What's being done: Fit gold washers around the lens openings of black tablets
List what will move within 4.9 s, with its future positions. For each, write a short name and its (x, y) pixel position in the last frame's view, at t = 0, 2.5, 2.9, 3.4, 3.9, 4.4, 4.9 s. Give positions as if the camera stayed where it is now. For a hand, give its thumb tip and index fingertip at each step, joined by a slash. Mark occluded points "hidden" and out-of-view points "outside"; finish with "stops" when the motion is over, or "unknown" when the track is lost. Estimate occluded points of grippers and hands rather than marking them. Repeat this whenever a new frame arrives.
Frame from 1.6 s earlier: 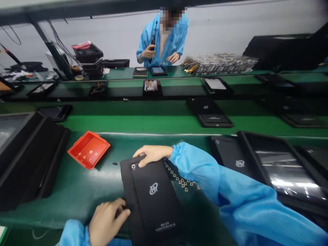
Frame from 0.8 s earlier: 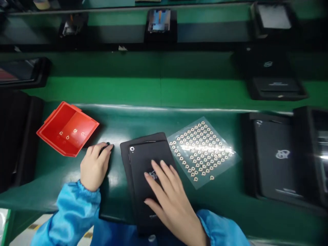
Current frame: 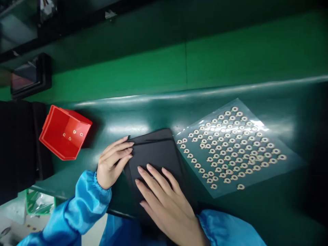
gold washer: hidden hidden outside outside (128, 154) stops
left hand: (129, 156)/(133, 152) (150, 211)/(163, 213) outside outside (111, 169)/(112, 159) (128, 169)/(131, 155) (129, 172)/(131, 155)
right hand: (139, 199)/(136, 182) (254, 236)/(244, 236) outside outside (131, 149)/(130, 154) stops

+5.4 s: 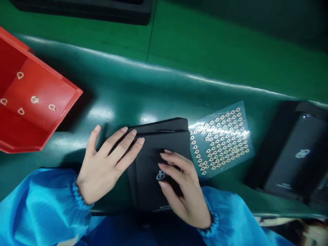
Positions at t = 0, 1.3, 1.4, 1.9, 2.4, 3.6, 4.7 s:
black tablet with logo: (164, 174) outside outside hidden hidden hidden hidden
black foam tray: (160, 167) (303, 0) outside outside stops
black tablet with logo: hidden hidden hidden outside hidden outside (174, 195)
black foam tray: (87, 7) (87, 7) (87, 7) outside outside outside (164, 186)
left hand: (123, 152)/(141, 139) (53, 116)/(61, 94) (70, 103)/(56, 72) outside/(108, 10) outside outside (134, 168)/(141, 167)
right hand: (164, 176)/(157, 165) outside outside outside unknown

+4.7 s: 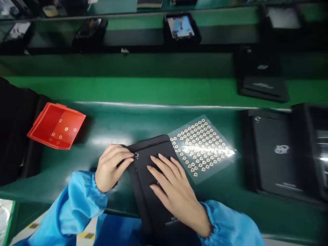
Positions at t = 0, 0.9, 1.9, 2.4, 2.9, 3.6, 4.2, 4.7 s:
black tablet with logo: (163, 186) (162, 178) stops
black foam tray: (159, 184) (158, 177) stops
small black pick: hidden hidden hidden hidden (122, 125) (120, 134) stops
gold washer: hidden hidden hidden hidden hidden (203, 165) (177, 198) (144, 207)
left hand: (131, 159)/(133, 156) (133, 152)/(138, 151) (136, 151)/(140, 150) unknown
right hand: (155, 182)/(147, 169) (154, 179)/(148, 167) (155, 177)/(150, 166) (206, 165)/(200, 163) (199, 163)/(198, 166) (205, 164)/(205, 168) (182, 203)/(177, 209) (151, 207)/(146, 218)

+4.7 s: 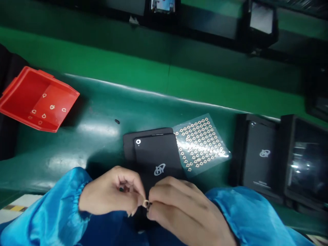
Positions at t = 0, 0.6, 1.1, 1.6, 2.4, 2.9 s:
gold washer: (147, 204) (138, 139) (138, 139) (140, 140) (140, 142) hidden
left hand: (136, 197)/(137, 203) (123, 154)/(131, 146) (129, 155)/(136, 144) (130, 157)/(137, 144) (130, 156)/(137, 145) (134, 149)/(141, 138)
right hand: (158, 206)/(150, 216) (143, 136)/(139, 142) (146, 132)/(143, 137) (146, 134)/(143, 139) (162, 155)/(159, 137) (158, 161)/(149, 150)

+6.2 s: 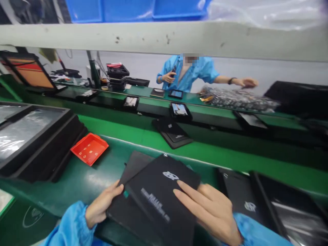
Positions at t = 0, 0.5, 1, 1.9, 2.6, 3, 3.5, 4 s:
black tablet with logo: (164, 186) (151, 198) (149, 195) (149, 210) stops
black foam tray: (151, 198) (148, 202) (153, 199) (153, 208) stops
small black pick: (128, 164) (128, 164) (128, 165) hidden hidden hidden hidden (137, 165)
left hand: (126, 182)/(128, 177) (124, 178)/(128, 173) (128, 159)/(129, 165) (136, 177)/(141, 176) (138, 181)/(144, 179) (137, 181)/(142, 179) (138, 172)/(139, 172) (137, 165)/(133, 162)
right hand: (188, 199)/(175, 192) (169, 206)/(158, 200) (145, 171)/(151, 160) (124, 236)/(125, 220) (127, 228)/(126, 219) (128, 226)/(127, 220) (179, 187)/(174, 187) (175, 186)/(175, 189)

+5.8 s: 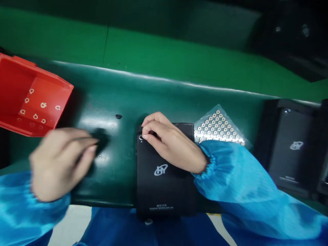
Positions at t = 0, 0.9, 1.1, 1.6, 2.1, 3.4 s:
black tablet with logo: (161, 174) (161, 174) (161, 174) (189, 153) outside outside
black foam tray: (167, 170) (167, 170) (167, 170) (199, 156) outside outside
clear sheet of gold washers: (219, 133) (219, 133) (219, 133) (219, 133) (211, 140) (229, 136)
gold washer: (141, 137) (140, 139) (139, 139) (148, 87) hidden hidden
left hand: (100, 151)/(108, 141) (124, 148)/(143, 138) (125, 182)/(136, 161) (144, 184)/(138, 148) (197, 155)/(216, 143) (244, 168)/(248, 145)
right hand: (148, 133)/(147, 139) (191, 177)/(190, 164) (204, 195)/(202, 175) (256, 209)/(232, 144) (271, 19)/outside outside

